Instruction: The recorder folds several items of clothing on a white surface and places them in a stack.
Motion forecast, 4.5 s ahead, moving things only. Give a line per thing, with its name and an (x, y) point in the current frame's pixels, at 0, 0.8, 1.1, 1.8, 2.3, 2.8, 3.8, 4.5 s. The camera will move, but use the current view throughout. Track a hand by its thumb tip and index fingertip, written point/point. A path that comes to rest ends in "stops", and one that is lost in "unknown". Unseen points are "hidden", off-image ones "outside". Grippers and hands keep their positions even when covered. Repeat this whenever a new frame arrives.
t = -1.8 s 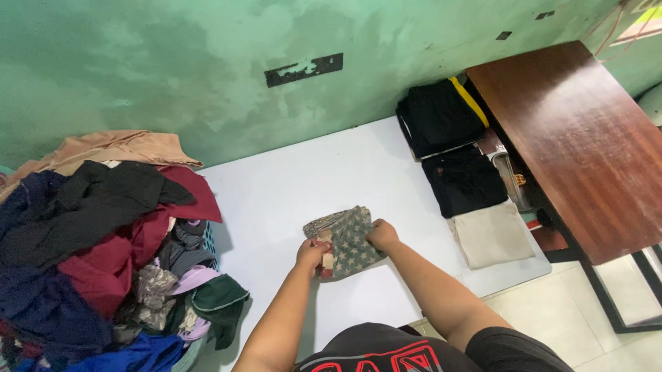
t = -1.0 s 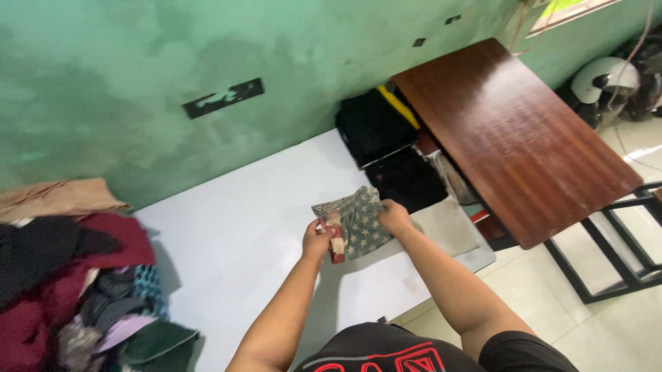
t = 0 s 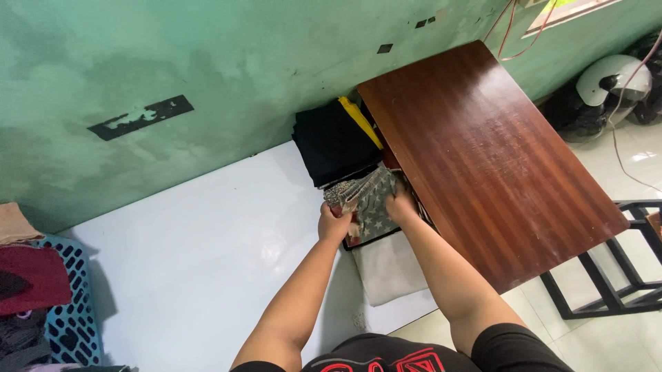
left hand: (349, 214)/(332, 203) (344, 212)/(332, 208) (353, 219)/(336, 217) (362, 235)/(351, 195) (350, 222)/(353, 190) (357, 241)/(349, 189) (254, 279)/(227, 250) outside
right hand: (388, 194)/(397, 177) (385, 194)/(393, 172) (362, 205)/(371, 181) (358, 229)/(368, 188) (365, 206)/(363, 183) (352, 228)/(361, 187) (287, 256)/(286, 216) (33, 344)/outside

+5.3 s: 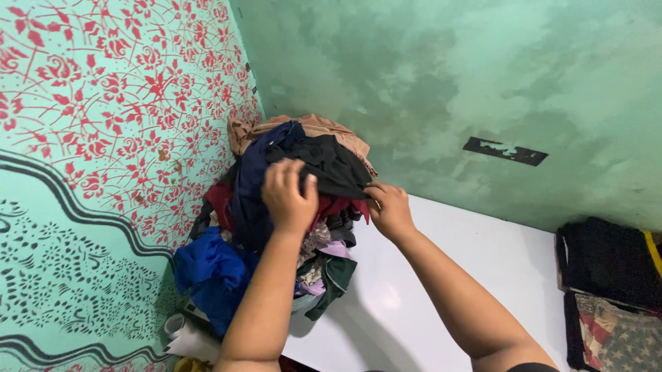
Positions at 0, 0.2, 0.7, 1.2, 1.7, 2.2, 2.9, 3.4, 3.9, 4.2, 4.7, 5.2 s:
navy pants with side stripes: (252, 184) (261, 175) (305, 193) (437, 276) (498, 310) (522, 314) (513, 308) (503, 309) (482, 297) (472, 314) (507, 316) (518, 321)
left hand: (312, 175)/(301, 164) (273, 181)/(246, 167) (364, 216)/(367, 205) (451, 257)/(445, 248) (479, 292)/(494, 261) (510, 278)/(501, 278) (512, 297)/(505, 275) (481, 277)/(472, 253) (466, 266)/(456, 274) (499, 281)/(482, 290) (516, 309)/(505, 298) (516, 278)/(521, 282)
right hand: (369, 201)/(366, 191) (362, 204)/(364, 197) (361, 212)/(362, 175) (480, 229)/(475, 224) (528, 283)/(525, 278) (576, 291)/(580, 290) (539, 290)/(546, 288) (535, 292)/(532, 298) (535, 281)/(539, 279) (492, 299)/(496, 282) (534, 286)/(521, 289) (567, 295)/(581, 280)

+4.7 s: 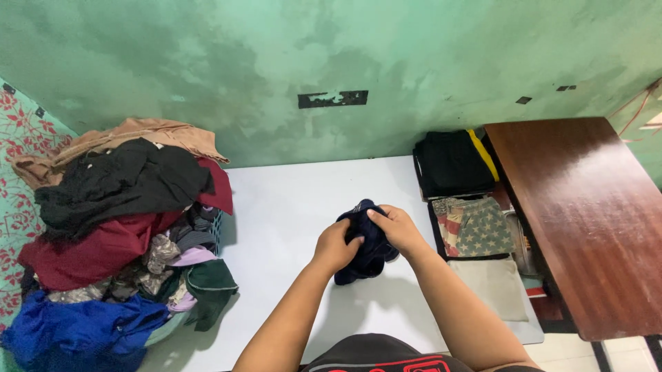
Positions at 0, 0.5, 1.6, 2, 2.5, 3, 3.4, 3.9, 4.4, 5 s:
navy pants with side stripes: (366, 244) (376, 244) (386, 238) (359, 239) (358, 241) (353, 247) (337, 241) (341, 242) (342, 238) (369, 243)
left hand: (361, 238)/(354, 232) (356, 211)/(361, 212) (357, 220)/(360, 214) (347, 198)/(356, 193) (343, 212)/(333, 205) (342, 220)/(340, 221) (317, 201)/(321, 205) (338, 206)/(341, 212) (323, 207)/(314, 201) (346, 203)/(350, 203)
right hand: (371, 212)/(366, 218) (392, 208)/(401, 191) (399, 193)/(397, 195) (371, 228)/(371, 212) (372, 211)/(378, 211) (364, 217)/(369, 213) (368, 199)/(371, 198) (358, 211)/(359, 199) (376, 197)/(371, 202) (393, 192)/(400, 185)

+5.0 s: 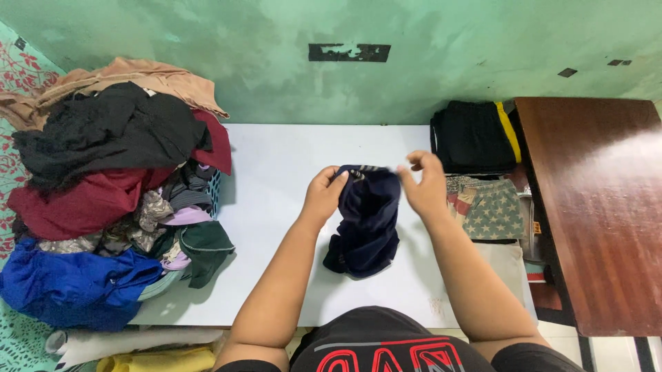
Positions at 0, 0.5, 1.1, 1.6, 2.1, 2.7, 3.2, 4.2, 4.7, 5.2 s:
navy pants with side stripes: (366, 219) (342, 207) (363, 197) (356, 215) (361, 192) (361, 222) (358, 200) (359, 190) (365, 209) (382, 199)
left hand: (346, 174)/(351, 174) (303, 144)/(305, 140) (360, 215)/(351, 197) (348, 180)/(348, 183) (326, 171)/(324, 170) (361, 192)/(357, 195) (330, 172)/(330, 172) (321, 163)/(326, 165) (350, 209)/(348, 205) (363, 211)/(359, 205)
right hand: (399, 168)/(407, 161) (378, 196)/(377, 189) (392, 164)/(385, 166) (379, 194)/(380, 189) (401, 178)/(396, 173) (382, 188)/(392, 179) (393, 178)/(391, 180) (414, 192)/(413, 187) (385, 182)/(386, 183) (401, 184)/(397, 163)

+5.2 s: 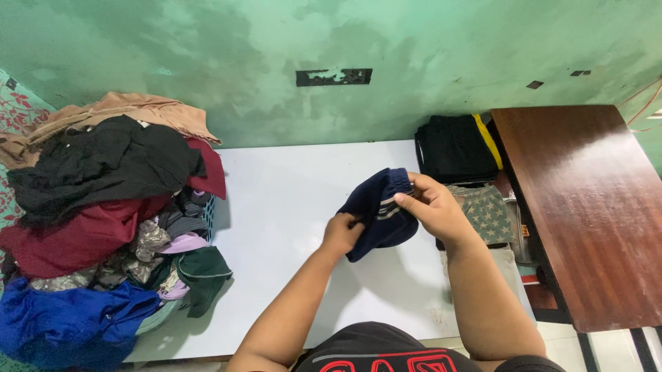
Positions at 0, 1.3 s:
navy pants with side stripes: (380, 213) (336, 162)
left hand: (362, 226)/(357, 220) (218, 166)/(221, 154)
right hand: (398, 198)/(392, 178) (461, 140)/(461, 138)

